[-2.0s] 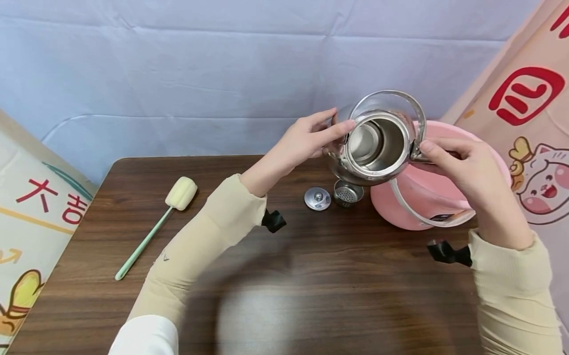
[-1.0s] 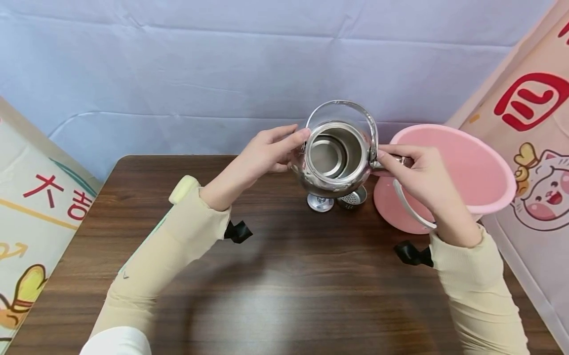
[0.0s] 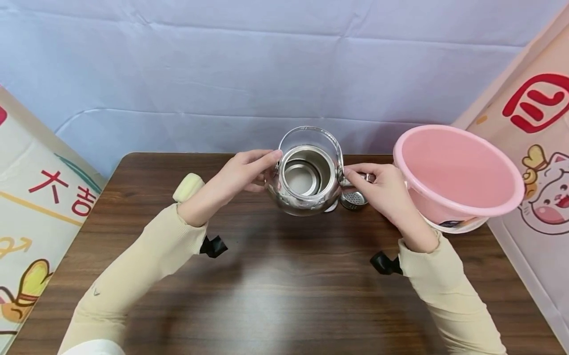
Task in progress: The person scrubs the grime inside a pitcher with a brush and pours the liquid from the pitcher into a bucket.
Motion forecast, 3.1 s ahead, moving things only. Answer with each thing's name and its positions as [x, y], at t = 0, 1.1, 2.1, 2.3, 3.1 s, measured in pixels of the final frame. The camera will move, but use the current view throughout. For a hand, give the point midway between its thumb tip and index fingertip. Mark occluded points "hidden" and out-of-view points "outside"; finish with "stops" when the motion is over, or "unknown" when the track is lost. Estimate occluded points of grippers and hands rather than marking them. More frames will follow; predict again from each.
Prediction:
stainless steel pitcher: [304, 180] [285, 201] [278, 215] [279, 218] [279, 224]
left hand: [288, 155] [268, 181] [266, 198] [266, 202] [266, 206]
right hand: [349, 171] [324, 194] [315, 207] [315, 210] [315, 215]

